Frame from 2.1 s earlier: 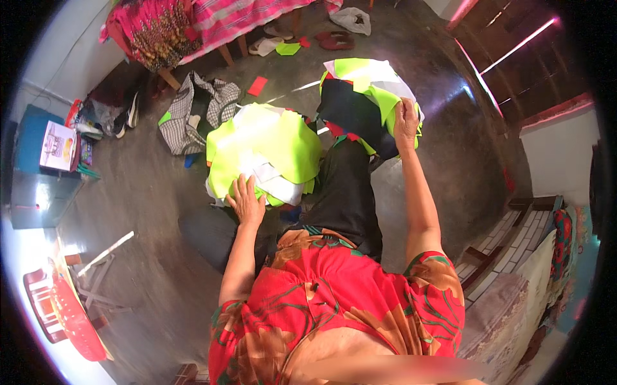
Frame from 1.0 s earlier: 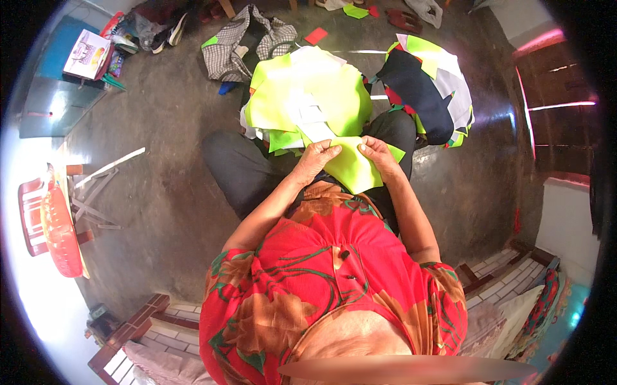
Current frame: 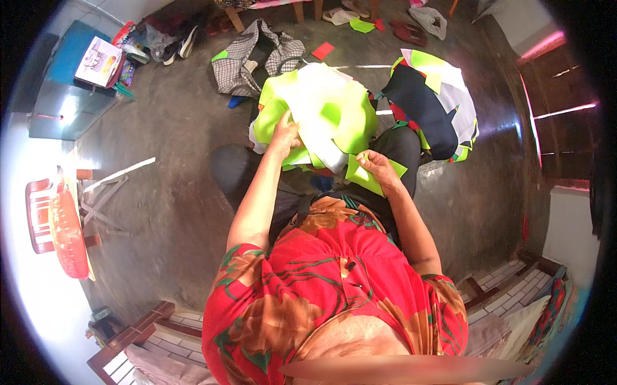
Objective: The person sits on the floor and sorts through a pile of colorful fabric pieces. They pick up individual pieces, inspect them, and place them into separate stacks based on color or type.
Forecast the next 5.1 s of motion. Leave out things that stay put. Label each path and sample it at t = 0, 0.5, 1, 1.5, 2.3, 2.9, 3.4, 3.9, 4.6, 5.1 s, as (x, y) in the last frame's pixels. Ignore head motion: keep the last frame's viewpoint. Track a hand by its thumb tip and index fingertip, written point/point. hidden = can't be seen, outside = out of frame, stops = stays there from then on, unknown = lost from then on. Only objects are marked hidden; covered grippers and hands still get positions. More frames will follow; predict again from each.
small neon green fabric piece: (369, 174) (370, 174) (370, 174) (368, 175) (368, 171) (306, 69) (316, 99) stops
left hand: (302, 122)/(295, 109) (308, 142)/(298, 128) (298, 143)/(283, 130) (290, 131)/(275, 114) (351, 176)/(353, 168) (291, 72)/(291, 65) (300, 115)/(310, 105) (304, 123)/(310, 109) stops
right hand: (359, 160)/(357, 160) (359, 159)/(357, 159) (359, 159)/(358, 159) (360, 158)/(357, 158) (387, 152)/(381, 152) (382, 160)/(385, 152) (381, 162)/(384, 157) (379, 161)/(382, 158) (432, 94)/(437, 87) (447, 81)/(448, 80)

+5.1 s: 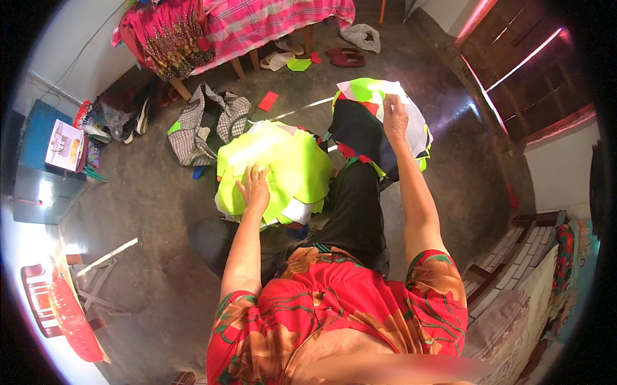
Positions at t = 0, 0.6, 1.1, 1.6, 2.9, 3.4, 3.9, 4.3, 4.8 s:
notched neon green fabric piece: (371, 91) (318, 204) (306, 221) (297, 195) (293, 201) stops
long black fabric piece: (361, 130) (361, 130) (361, 130) (361, 130) (361, 130) (361, 130) (366, 134) (361, 134) (295, 151)
left hand: (265, 184)/(266, 169) (309, 217)/(305, 178) (297, 230)/(297, 217) (279, 210)/(271, 200) (257, 195)/(247, 177) (266, 201)/(256, 181) (266, 199)/(255, 182) (236, 212)/(230, 204) (218, 220)/(210, 215)
right hand: (386, 101)/(387, 99) (337, 190)/(333, 190) (325, 198)/(325, 197) (311, 170)/(311, 162) (349, 190)/(350, 183) (394, 150)/(404, 142) (403, 141)/(408, 143) (400, 124)/(405, 128) (299, 109)/(303, 109)

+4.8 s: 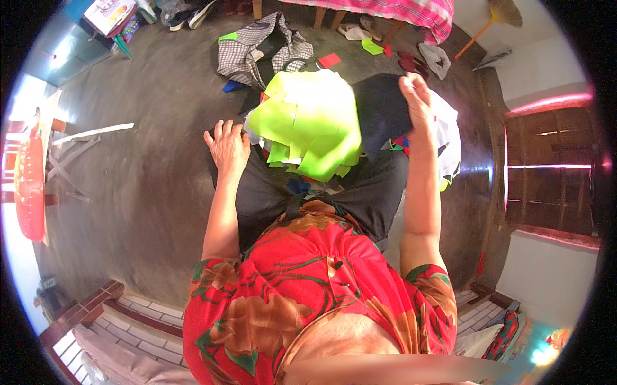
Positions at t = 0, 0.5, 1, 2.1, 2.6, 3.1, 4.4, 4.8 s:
long black fabric piece: (382, 109) (293, 104) (301, 121) (304, 134) stops
white fabric piece: (441, 127) (441, 127) (441, 127) (441, 127) (441, 127) (441, 127) (395, 104) (343, 111)
right hand: (403, 79)/(404, 81) (326, 107)/(329, 104) (340, 131)/(335, 126) (372, 137)/(376, 129) (417, 145)/(428, 140) (422, 151)/(435, 149) (424, 104)/(420, 103) (367, 104)/(371, 103)

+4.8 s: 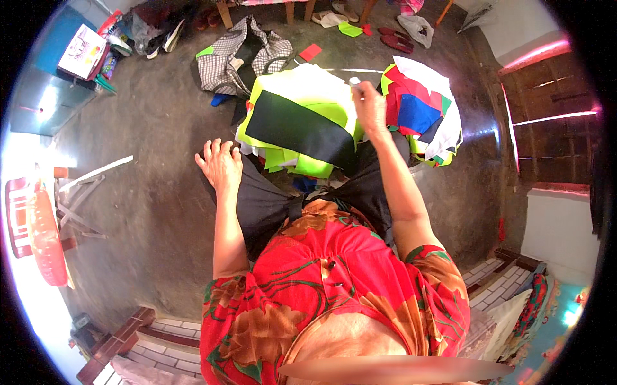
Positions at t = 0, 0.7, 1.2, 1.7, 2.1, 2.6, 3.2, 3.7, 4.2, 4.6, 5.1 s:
light grey fabric piece: (447, 130) (447, 130) (447, 130) (449, 129) (461, 129) (411, 89) (307, 88) (288, 74) (308, 93) (314, 89) (323, 94)
right hand: (352, 91)/(355, 89) (324, 141)/(326, 119) (420, 139)/(436, 129) (424, 149)/(432, 142) (467, 143)/(463, 141) (453, 64)/(445, 59) (334, 92)/(330, 91) (294, 59)/(289, 60) (330, 103)/(327, 105) (320, 105)/(317, 107) (311, 130)/(314, 112)

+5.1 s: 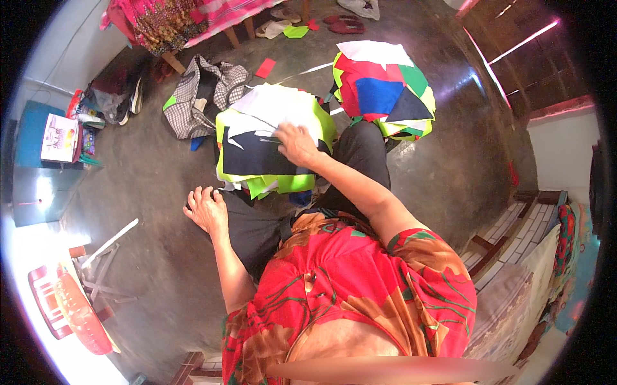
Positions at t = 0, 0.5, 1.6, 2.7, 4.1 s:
blue fabric piece: (378, 95) (378, 95) (382, 81) (294, 108) (294, 108)
right hand: (283, 147)/(279, 130) (348, 108)/(350, 89) (405, 79)/(394, 77) (290, 133)/(290, 111) (393, 113)/(397, 107)

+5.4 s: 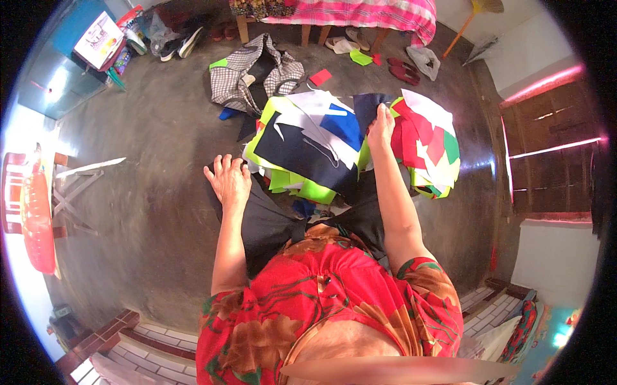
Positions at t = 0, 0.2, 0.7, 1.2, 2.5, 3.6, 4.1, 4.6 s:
small dark navy fabric piece: (369, 108) (343, 87) (321, 101) stops
pale pink fabric piece: (428, 109) (428, 109) (428, 109) (428, 109) (439, 110) (327, 202) (308, 139) (293, 147)
left hand: (244, 167)/(238, 161) (244, 168)/(239, 161) (242, 166)/(237, 161) (238, 169)/(235, 162) (238, 168)/(234, 165) (310, 187)/(312, 176) (288, 129)/(296, 121) (264, 162)/(271, 156)
right hand: (381, 105)/(375, 107) (341, 95)/(340, 96) (334, 130)/(334, 120) (425, 152)/(430, 144) (448, 107)/(452, 106) (326, 189)/(328, 181) (347, 137)/(342, 132) (311, 193)/(305, 178)

